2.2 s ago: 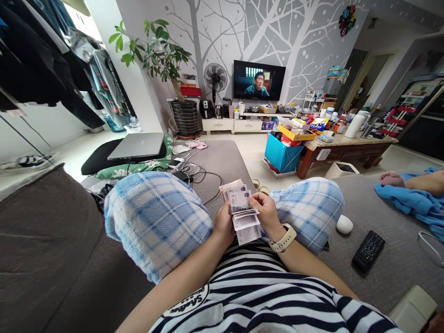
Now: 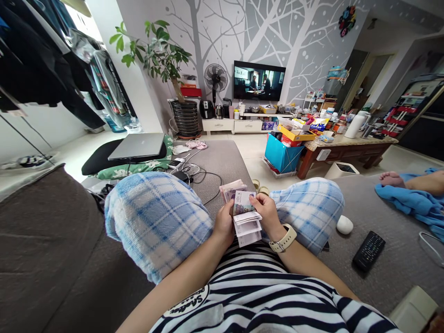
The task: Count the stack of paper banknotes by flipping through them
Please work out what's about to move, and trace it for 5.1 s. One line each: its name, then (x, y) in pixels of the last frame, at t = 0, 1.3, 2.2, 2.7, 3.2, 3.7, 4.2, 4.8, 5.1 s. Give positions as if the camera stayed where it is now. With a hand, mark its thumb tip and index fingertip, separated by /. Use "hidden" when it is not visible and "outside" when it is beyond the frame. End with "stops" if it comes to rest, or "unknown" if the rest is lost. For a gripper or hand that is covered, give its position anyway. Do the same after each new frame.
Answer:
right hand: (249, 197)/(255, 207) (253, 194)/(253, 203) (247, 198)/(254, 197) (250, 197)/(252, 204) (251, 197)/(251, 203) (252, 196)/(252, 204) (254, 195)/(254, 207) (248, 199)/(254, 199) (249, 199)/(254, 205)

